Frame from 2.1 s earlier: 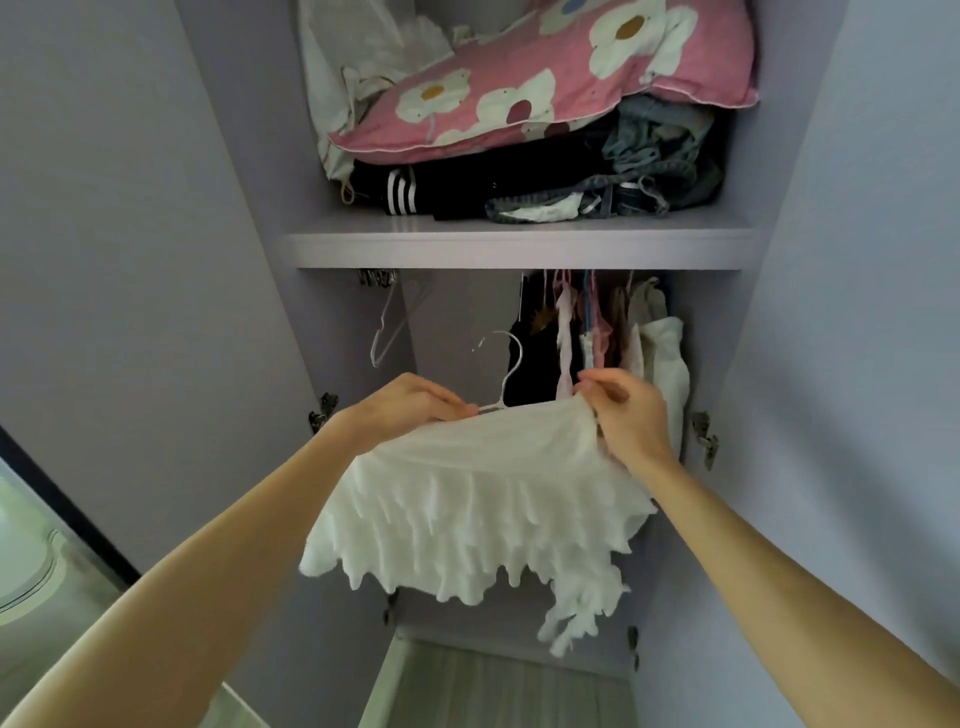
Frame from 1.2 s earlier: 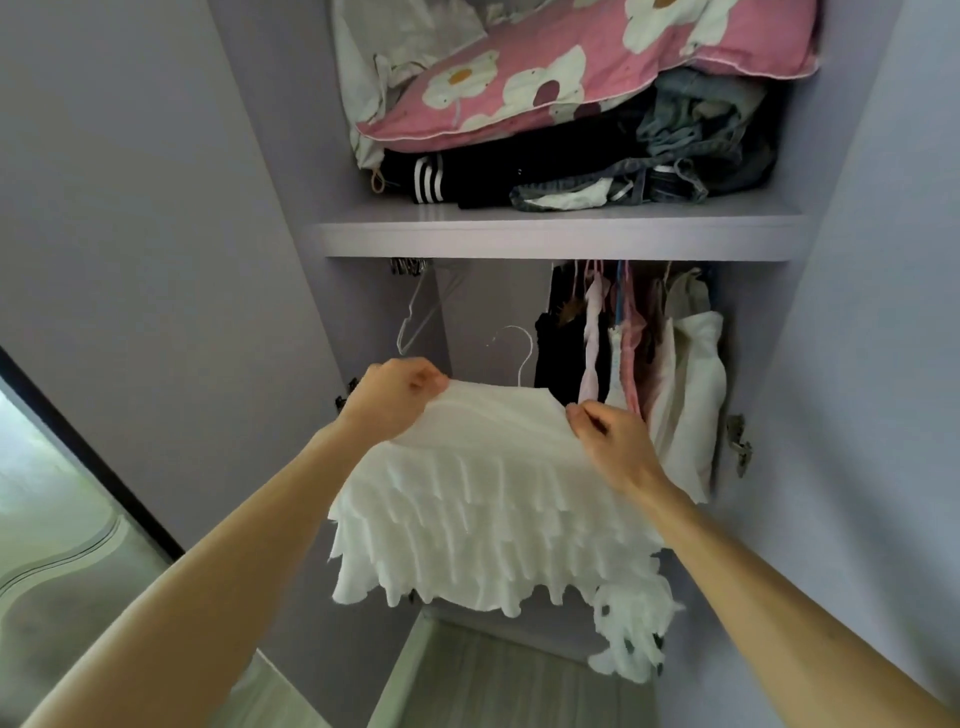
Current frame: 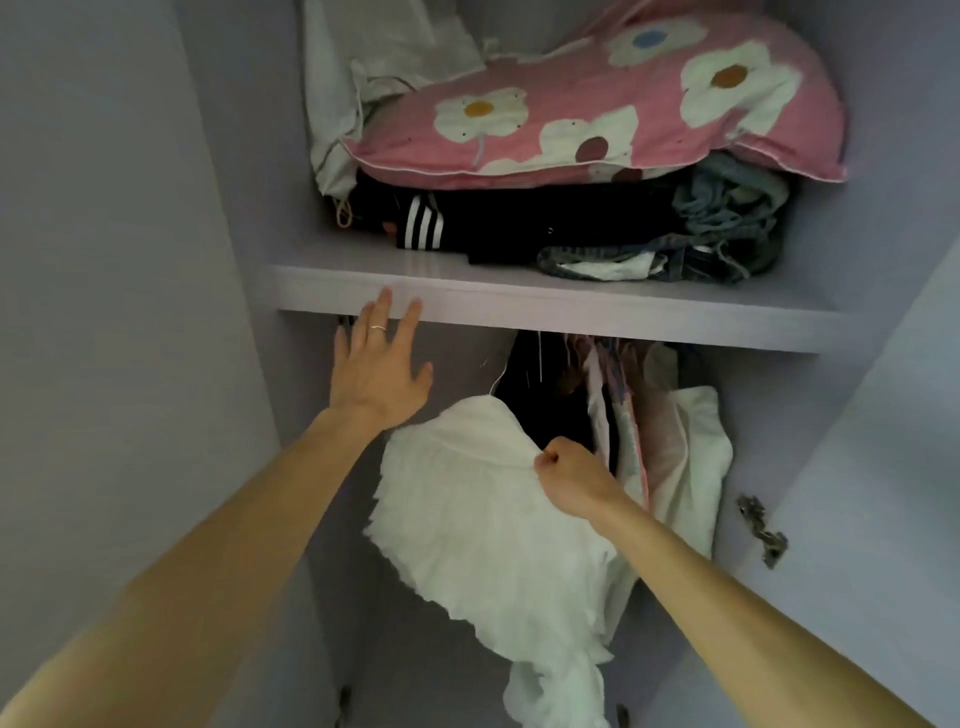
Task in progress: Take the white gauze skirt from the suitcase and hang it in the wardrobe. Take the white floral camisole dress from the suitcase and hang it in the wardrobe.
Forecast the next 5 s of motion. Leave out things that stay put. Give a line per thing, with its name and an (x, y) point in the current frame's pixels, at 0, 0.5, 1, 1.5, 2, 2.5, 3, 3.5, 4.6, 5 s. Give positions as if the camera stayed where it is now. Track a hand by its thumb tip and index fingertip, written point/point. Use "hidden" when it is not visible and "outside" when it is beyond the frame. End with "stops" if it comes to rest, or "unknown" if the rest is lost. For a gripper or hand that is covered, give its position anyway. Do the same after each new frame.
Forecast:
white ruffled gauze skirt: (492, 533) (500, 459) (493, 432) (506, 457) (519, 425) stops
white wire hanger: (492, 393) (509, 356) (502, 327) hidden hidden hidden hidden hidden hidden hidden
left hand: (430, 361)/(411, 294) (458, 324)/(435, 273) (453, 321)/(430, 273) (457, 336)/(430, 275) (559, 476)/(574, 410) outside outside outside outside outside
right hand: (544, 451)/(546, 468) (516, 414)/(517, 414) (500, 380)/(523, 367) (499, 391)/(530, 367) (672, 489)/(672, 459) outside outside outside outside outside

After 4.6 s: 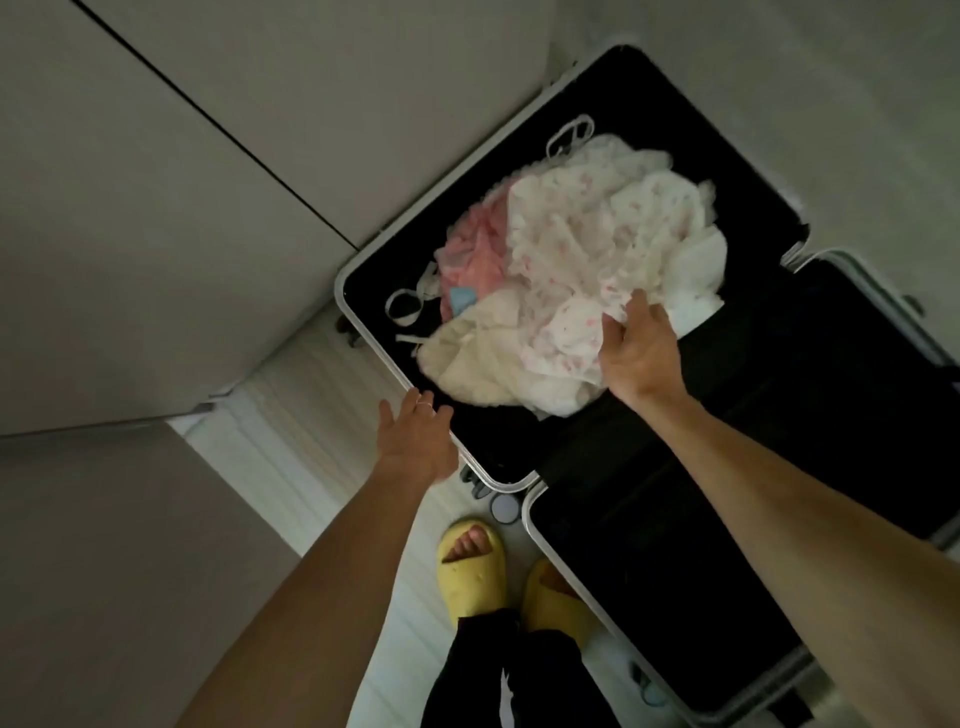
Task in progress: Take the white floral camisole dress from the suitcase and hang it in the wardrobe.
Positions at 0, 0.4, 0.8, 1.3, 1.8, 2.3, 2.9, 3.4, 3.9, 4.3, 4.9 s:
white floral camisole dress: (600, 248) (734, 232) (819, 550) outside hidden hidden hidden hidden hidden hidden hidden
left hand: (448, 436)/(445, 399) (361, 413)/(332, 226) unknown

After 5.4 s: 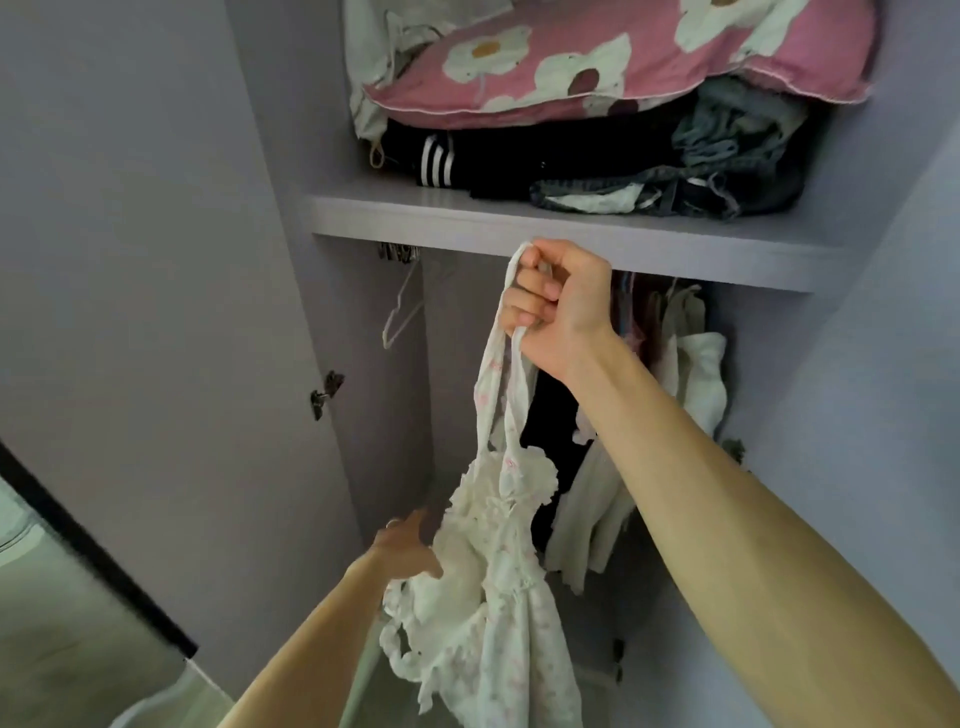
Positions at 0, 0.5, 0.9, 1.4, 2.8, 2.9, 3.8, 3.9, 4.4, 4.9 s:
white floral camisole dress: (492, 593) (509, 595) (491, 557) (492, 505) (448, 507) (429, 495) (354, 454) (339, 445) (312, 430) (308, 439)
white wire hanger: (401, 308) (401, 308) (401, 308) (401, 308) (401, 308) (401, 308) (401, 308) (401, 308) (397, 308) (423, 277)
left hand: (443, 577)/(420, 512) (405, 540)/(384, 539) (482, 380)/(489, 376) (483, 326)/(482, 328) (377, 365)/(389, 348) (362, 361)/(375, 342) (290, 326)/(284, 303) (306, 304)/(304, 266) (294, 309)/(290, 248) (292, 313)/(289, 249)
right hand: (529, 255)/(536, 268) (666, 294)/(671, 306) (591, 408)/(569, 365) (522, 362)/(551, 359) (450, 360)/(460, 353) (428, 353)/(440, 347) (365, 335)/(372, 327) (374, 328)/(377, 322) (382, 304)/(395, 323) (409, 287)/(417, 298)

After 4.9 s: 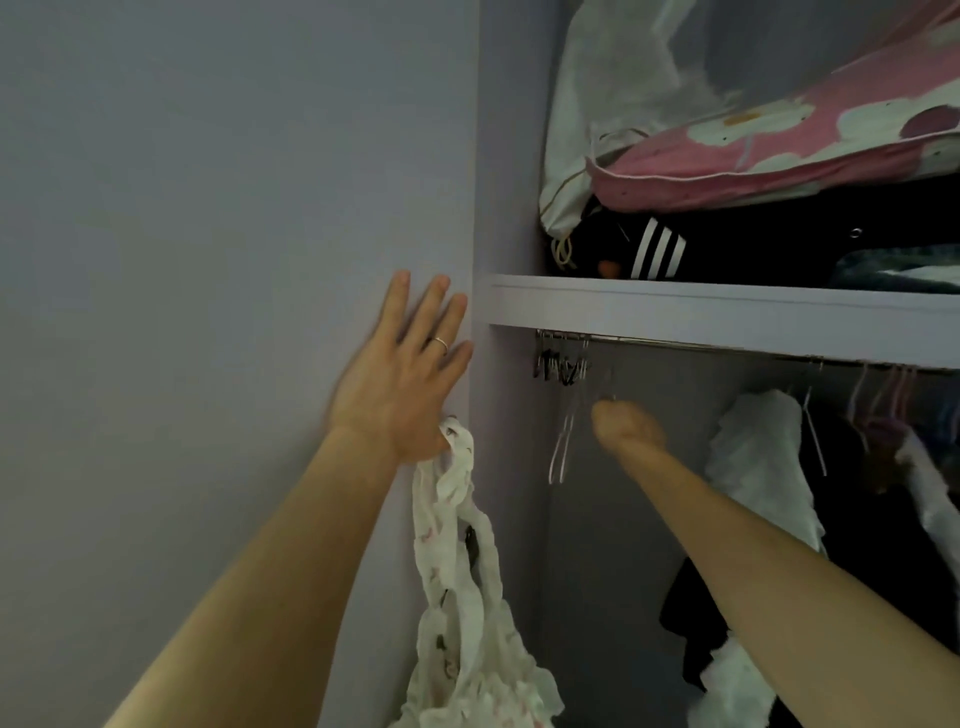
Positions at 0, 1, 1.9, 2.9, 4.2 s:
white floral camisole dress: (468, 660) outside hidden hidden hidden
white wire hanger: (610, 398) (926, 571) outside outside outside
left hand: (466, 421)/(482, 327) (791, 634)/(775, 664) outside outside outside/(946, 539)
right hand: (604, 406)/(605, 424) outside outside outside outside

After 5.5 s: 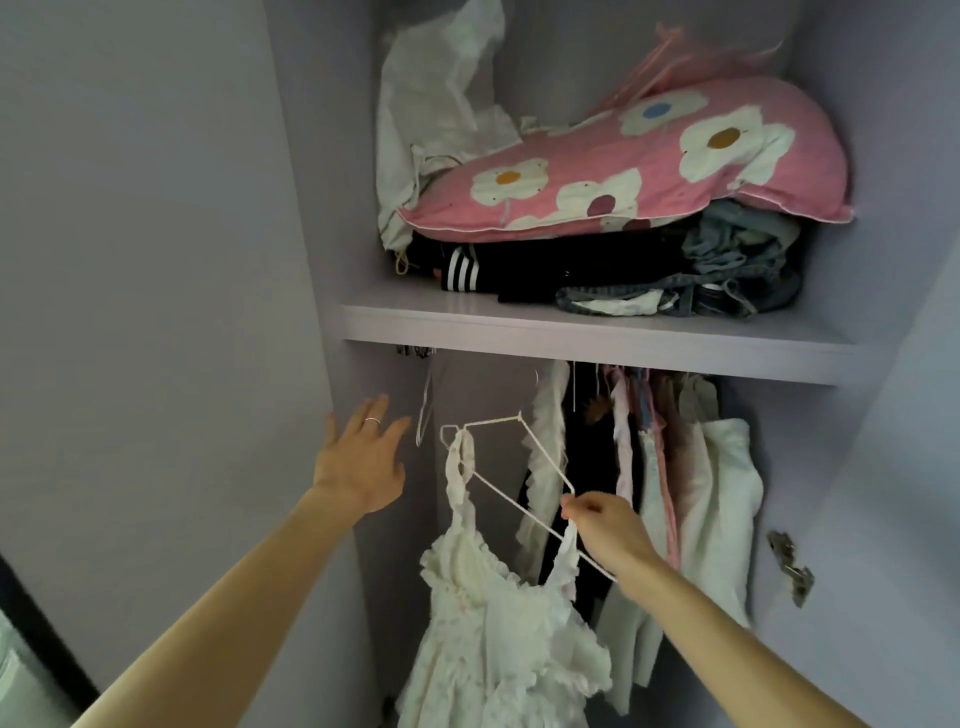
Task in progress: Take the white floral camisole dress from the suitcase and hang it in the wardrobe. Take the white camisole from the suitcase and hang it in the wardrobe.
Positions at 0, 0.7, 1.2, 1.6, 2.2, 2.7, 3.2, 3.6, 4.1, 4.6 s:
white floral camisole dress: (502, 638) (489, 555) (495, 525) (505, 529) (518, 566) stops
white wire hanger: (518, 468) (506, 412) (517, 397) (512, 397) hidden hidden hidden hidden hidden hidden
left hand: (402, 458)/(406, 409) (329, 439)/(328, 394) (329, 440)/(330, 397) (329, 440)/(328, 394) (442, 525)/(454, 506) outside outside outside outside outside
right hand: (567, 497)/(564, 521) (504, 441)/(496, 444) (508, 407)/(515, 415) (495, 452)/(513, 419) (547, 578)/(544, 552) outside outside outside outside outside

